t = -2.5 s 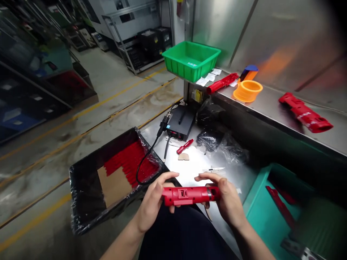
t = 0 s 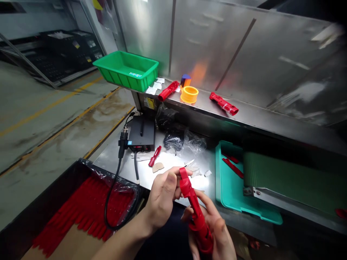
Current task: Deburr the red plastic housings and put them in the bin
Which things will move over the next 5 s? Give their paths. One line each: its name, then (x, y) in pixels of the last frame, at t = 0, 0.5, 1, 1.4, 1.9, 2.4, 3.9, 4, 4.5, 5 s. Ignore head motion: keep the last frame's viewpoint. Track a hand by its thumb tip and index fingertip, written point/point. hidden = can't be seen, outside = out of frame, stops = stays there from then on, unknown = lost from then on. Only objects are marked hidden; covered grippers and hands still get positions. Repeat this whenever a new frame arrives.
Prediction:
red plastic housing: (196, 212) (194, 214) (168, 213) (145, 221) (111, 237) (139, 204) (196, 186) (189, 193) (136, 215) (83, 238)
left hand: (172, 171)/(192, 176) (171, 174)/(189, 186) (139, 168)/(160, 169) (97, 211)/(143, 193) (102, 233)/(140, 195) (138, 180)/(140, 179) (177, 174)/(178, 153) (168, 185)/(171, 161) (104, 199)/(123, 190) (53, 218)/(81, 208)
right hand: (220, 215)/(190, 191) (216, 207)/(183, 196) (190, 194)/(163, 210) (171, 192)/(146, 221) unknown

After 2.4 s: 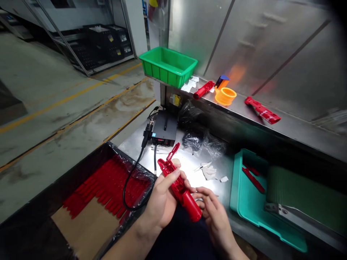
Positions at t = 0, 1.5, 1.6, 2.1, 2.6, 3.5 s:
red plastic housing: (181, 190) (261, 184) (255, 188) (183, 198) (143, 206) (104, 208)
left hand: (181, 168)/(179, 168) (248, 168)/(238, 149) (244, 175)/(233, 155) (156, 178)/(174, 174) (122, 183)/(139, 180) (101, 188)/(109, 186)
right hand: (206, 195)/(196, 193) (285, 213)/(333, 200) (281, 214)/(327, 202) (211, 235)/(216, 215) (182, 235)/(170, 243) (155, 235)/(142, 243)

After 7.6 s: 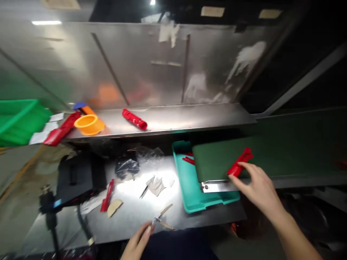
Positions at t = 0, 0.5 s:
red plastic housing: (240, 163) (96, 226)
right hand: (230, 175)/(235, 166) (146, 198)/(146, 195)

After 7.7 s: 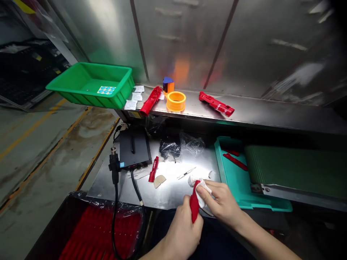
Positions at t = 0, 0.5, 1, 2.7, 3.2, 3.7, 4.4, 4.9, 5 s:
red plastic housing: (195, 202) (147, 186) (136, 187) hidden hidden (216, 190) (213, 181) stops
white wiping cloth: (203, 191) (197, 182) (200, 185) stops
thin metal deburring tool: (186, 173) (186, 173) (175, 171) (242, 199) hidden hidden hidden hidden hidden
left hand: (199, 213)/(195, 208) (154, 182)/(154, 180) (145, 180)/(141, 180) unknown
right hand: (197, 187)/(201, 201) (184, 175)/(187, 174) (167, 169)/(169, 171) (263, 214)/(256, 212) (250, 225)/(235, 225) (232, 214)/(233, 208) (227, 207)/(227, 199) (238, 210)/(239, 198) (238, 211)/(238, 201)

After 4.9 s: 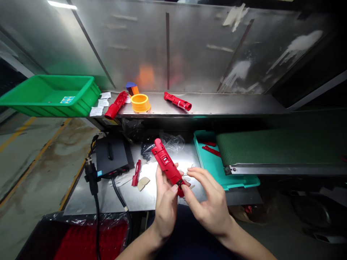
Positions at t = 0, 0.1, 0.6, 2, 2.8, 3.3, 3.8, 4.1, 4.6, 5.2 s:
red plastic housing: (169, 168) (169, 166) (173, 170) (150, 178) (159, 179) (153, 178) (148, 176) (134, 178) (147, 181) (156, 183)
cutting pliers with tan handles: hidden hidden hidden (163, 197) (158, 194) (154, 197) (147, 188) (180, 190) (184, 194) (184, 194)
small flat scraper blade: (193, 167) (193, 167) (193, 167) (193, 167) (193, 167) (193, 167) (193, 167) (193, 167) (189, 167) (188, 161)
left hand: (174, 181)/(160, 160) (174, 182)/(159, 160) (180, 185)/(165, 161) (141, 168)/(159, 176) (148, 174)/(166, 174) unknown
right hand: (186, 186)/(185, 176) (186, 187)/(183, 178) (191, 189)/(185, 178) (185, 197)/(180, 194) (180, 189)/(180, 186) (176, 190)/(174, 187) (172, 190)/(169, 187) (185, 198)/(187, 193) (186, 171)/(188, 166) (187, 163)/(189, 165)

